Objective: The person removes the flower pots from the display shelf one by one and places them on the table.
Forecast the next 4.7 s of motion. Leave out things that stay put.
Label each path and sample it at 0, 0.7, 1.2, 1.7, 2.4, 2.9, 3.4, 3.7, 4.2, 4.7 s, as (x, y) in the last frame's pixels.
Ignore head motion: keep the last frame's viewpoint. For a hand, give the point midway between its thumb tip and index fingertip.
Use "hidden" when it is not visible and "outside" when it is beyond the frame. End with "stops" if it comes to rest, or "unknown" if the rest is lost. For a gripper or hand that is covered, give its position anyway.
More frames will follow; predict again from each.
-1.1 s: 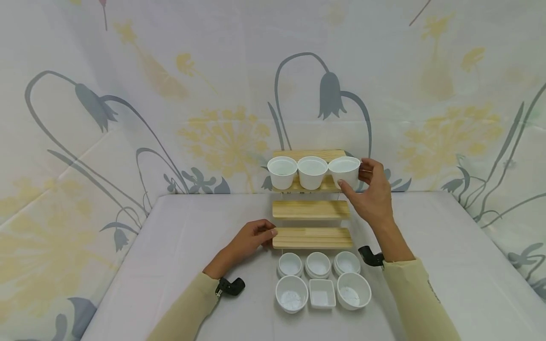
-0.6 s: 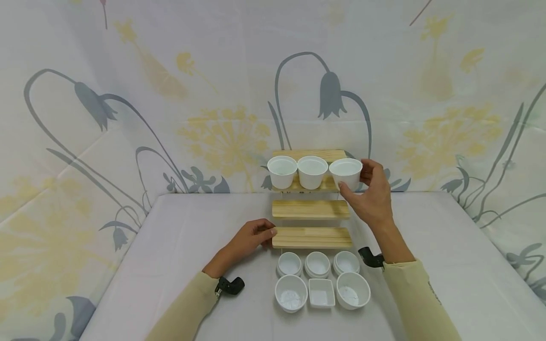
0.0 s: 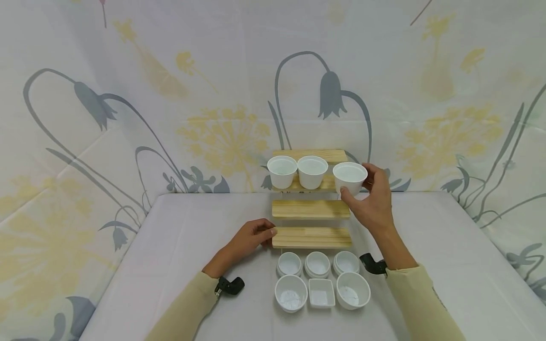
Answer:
white plastic flower pot: (350, 177) (352, 183) (354, 187) (359, 192) (366, 202) (372, 209) (374, 217) (376, 219) (380, 228) (379, 243)
right hand: (354, 177) (354, 185) (357, 186) (362, 192) (367, 201) (374, 208) (377, 214) (377, 217) (378, 227) (376, 243)

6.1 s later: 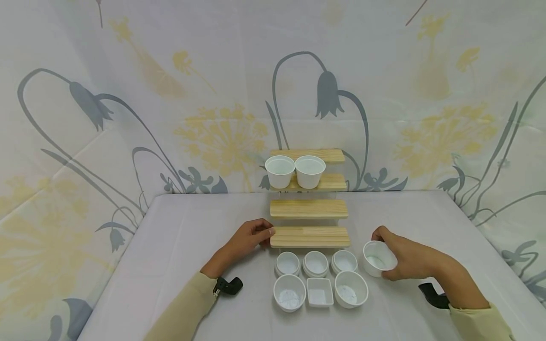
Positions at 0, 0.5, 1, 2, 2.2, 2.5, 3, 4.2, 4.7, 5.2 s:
right hand: (376, 258) (371, 255) (364, 229) (358, 213) (355, 210) (349, 204) (341, 194) (331, 178) (326, 172) (322, 170)

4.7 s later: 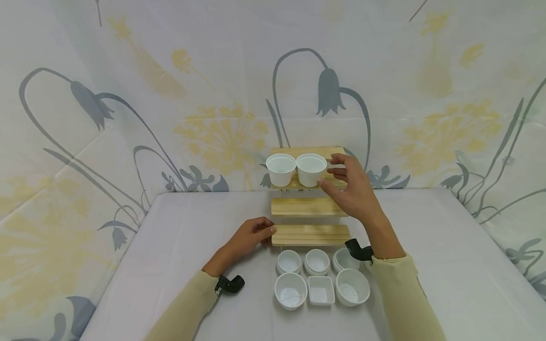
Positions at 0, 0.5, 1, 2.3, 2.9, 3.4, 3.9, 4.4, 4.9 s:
white plastic flower pot: (311, 170) (310, 169) (311, 169) (312, 170) (323, 172) (322, 177) (323, 183) (329, 191) (337, 199)
right hand: (327, 170) (323, 168) (319, 169) (319, 171) (327, 173) (326, 179) (326, 186) (332, 193) (342, 201)

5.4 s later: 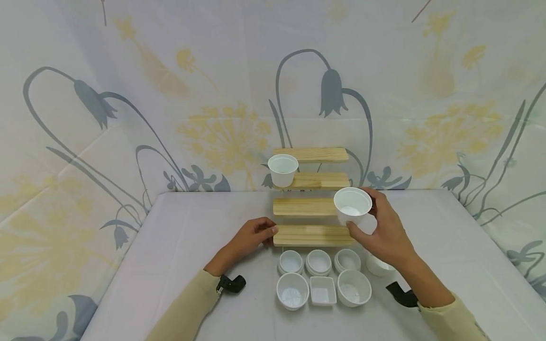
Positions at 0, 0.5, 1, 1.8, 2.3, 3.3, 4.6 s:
white plastic flower pot: (352, 206) (366, 210) (379, 216) (394, 220) (403, 221) (419, 228) (416, 253)
right hand: (355, 206) (368, 210) (381, 217) (394, 220) (402, 221) (414, 226) (411, 252)

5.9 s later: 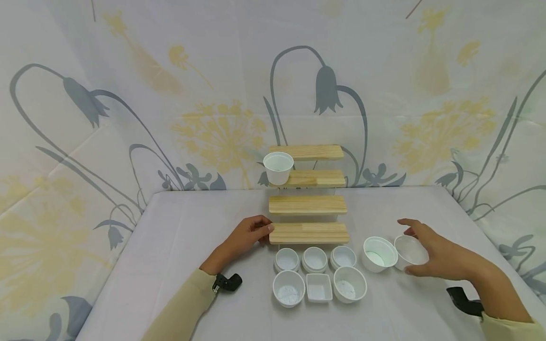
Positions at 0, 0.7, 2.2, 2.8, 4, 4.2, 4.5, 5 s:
white plastic flower pot: (278, 168) (278, 168) (278, 168) (278, 168) (278, 168) (280, 169) (283, 170) (290, 175)
right hand: (400, 243) (398, 215) (338, 167) (308, 161) (279, 162) (280, 164) (284, 167) (291, 173)

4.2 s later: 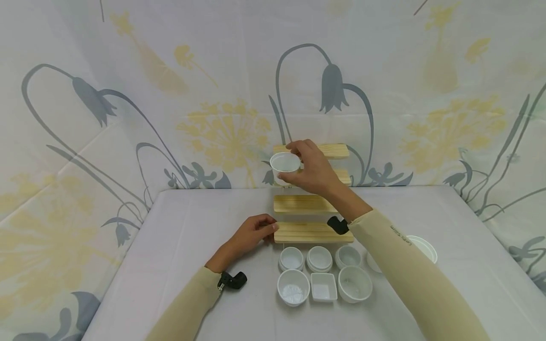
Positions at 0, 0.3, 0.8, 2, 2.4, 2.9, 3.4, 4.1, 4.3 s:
white plastic flower pot: (285, 168) (288, 169) (295, 175) (324, 202) (342, 218) (359, 238) (380, 254) (399, 278) (401, 279)
right hand: (285, 163) (289, 166) (296, 172) (323, 198) (338, 215) (357, 237) (373, 254) (393, 282) (395, 284)

